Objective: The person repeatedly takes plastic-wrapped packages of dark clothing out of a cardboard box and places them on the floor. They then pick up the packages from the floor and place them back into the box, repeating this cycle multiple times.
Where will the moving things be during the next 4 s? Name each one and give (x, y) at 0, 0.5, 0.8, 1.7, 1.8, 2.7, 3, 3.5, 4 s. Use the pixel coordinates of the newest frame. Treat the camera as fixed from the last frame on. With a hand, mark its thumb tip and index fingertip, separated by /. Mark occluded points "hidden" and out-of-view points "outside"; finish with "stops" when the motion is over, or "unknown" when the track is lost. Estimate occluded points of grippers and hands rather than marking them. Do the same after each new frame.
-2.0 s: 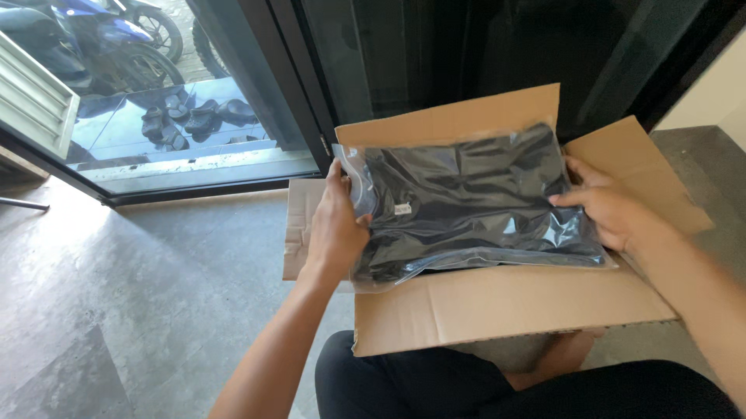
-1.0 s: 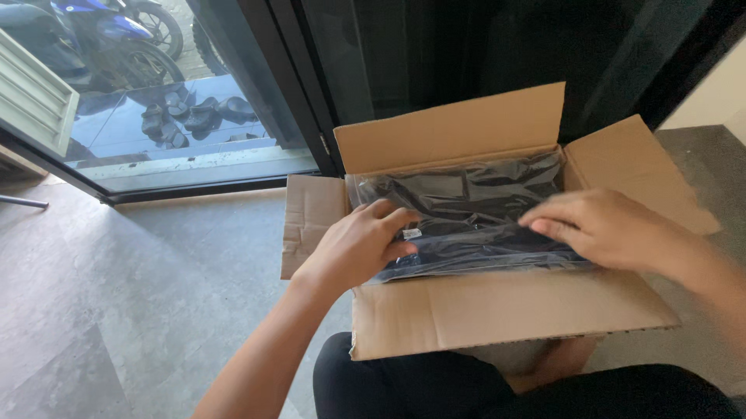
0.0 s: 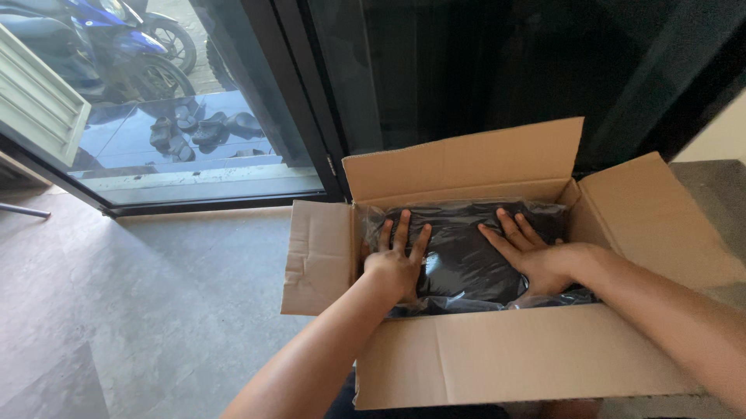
plastic-wrapped dark garment: (466, 256) (465, 258) (467, 256) (479, 246) stops
left hand: (411, 308)/(428, 235) (412, 305)/(425, 237) (429, 296)/(441, 233) (407, 267)/(429, 260) (455, 261)/(456, 254) outside outside outside outside
right hand: (510, 322)/(484, 237) (509, 322)/(483, 238) (501, 290)/(465, 244) (553, 271)/(533, 249) (624, 280)/(604, 265) outside outside outside outside

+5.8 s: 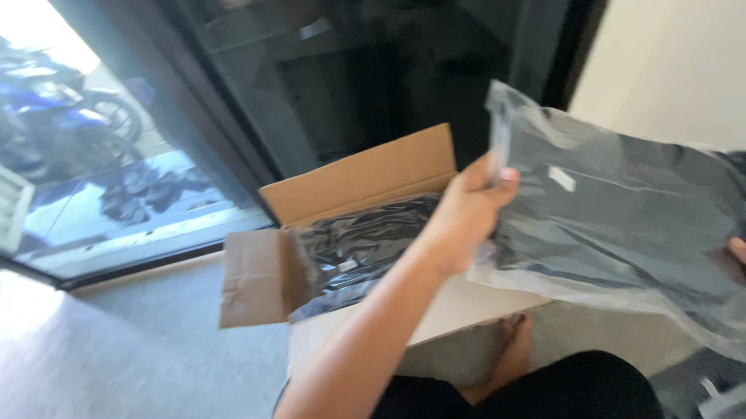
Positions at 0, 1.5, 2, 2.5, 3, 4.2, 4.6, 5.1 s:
plastic-wrapped dark garment: (624, 215) (400, 243) (392, 249) stops
left hand: (520, 176)/(516, 159) (327, 255)/(322, 218) (370, 293)/(338, 250) (361, 316)/(363, 246) (365, 320)/(367, 247) (347, 307)/(355, 240) (348, 290)/(348, 253) (351, 282)/(342, 259)
right hand: (739, 265)/(717, 272) (439, 230)/(423, 186) (428, 287)/(414, 231) (439, 295)/(407, 244) (438, 294)/(403, 246) (459, 283)/(414, 225) (436, 262)/(413, 221) (439, 263)/(415, 235)

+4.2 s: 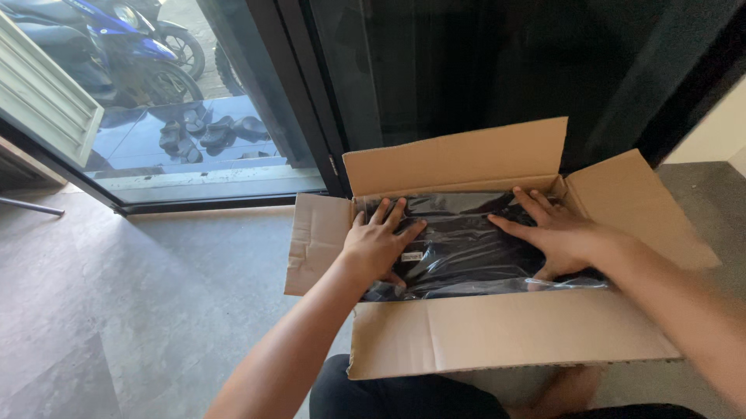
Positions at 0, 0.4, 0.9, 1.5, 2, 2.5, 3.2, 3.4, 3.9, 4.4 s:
plastic-wrapped dark garment: (464, 247) (465, 247) (465, 244) (561, 236) stops
left hand: (403, 295)/(424, 227) (407, 278)/(413, 238) (414, 271)/(408, 243) (536, 297)/(538, 267) outside outside outside outside outside outside
right hand: (534, 297)/(492, 223) (514, 269)/(493, 218) (518, 272)/(493, 235) (688, 272)/(663, 233) outside outside outside outside outside outside

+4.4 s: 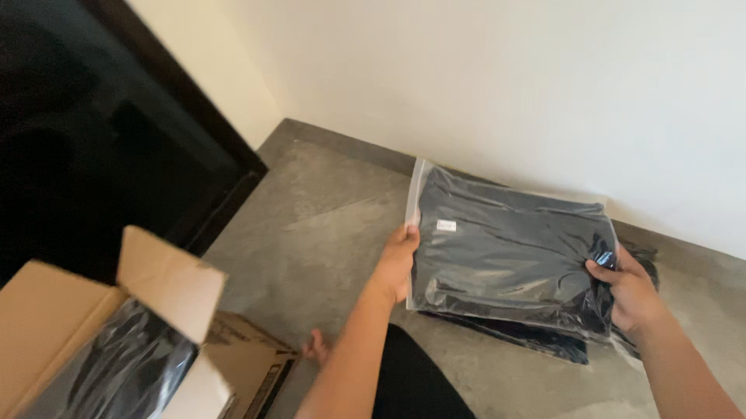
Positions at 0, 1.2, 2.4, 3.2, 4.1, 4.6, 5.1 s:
plastic-wrapped dark garment: (511, 254) (90, 342) (131, 381) (153, 368) (155, 360) (121, 359) (121, 359)
left hand: (414, 231)/(419, 225) outside outside outside outside (141, 418)/(134, 374) (459, 290)/(450, 271)
right hand: (589, 269)/(592, 244) (153, 285)/(126, 238) outside/(81, 401) (171, 417)/(99, 393) (143, 409)/(129, 390) (199, 313)/(195, 283) (549, 269)/(549, 256)

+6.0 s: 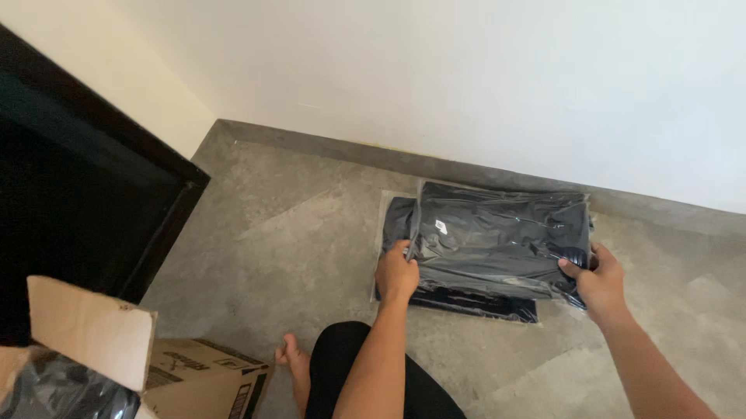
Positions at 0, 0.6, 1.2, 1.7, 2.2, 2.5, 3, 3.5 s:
plastic-wrapped dark garment: (499, 242) (474, 248) (526, 244) (509, 248) (511, 256) (504, 254) (442, 214) (122, 312)
left hand: (411, 267)/(412, 250) (402, 269)/(379, 257) (447, 269)/(430, 254) (430, 277)/(424, 271) (433, 262)/(424, 250) (421, 253)/(412, 248) (347, 225)/(345, 208) outside
right hand: (562, 267)/(573, 255) (518, 273)/(557, 257) (589, 275)/(621, 259) (584, 259)/(592, 247) (575, 256)/(573, 247) (577, 258)/(573, 248) (523, 220)/(525, 200) (282, 220)/(277, 188)

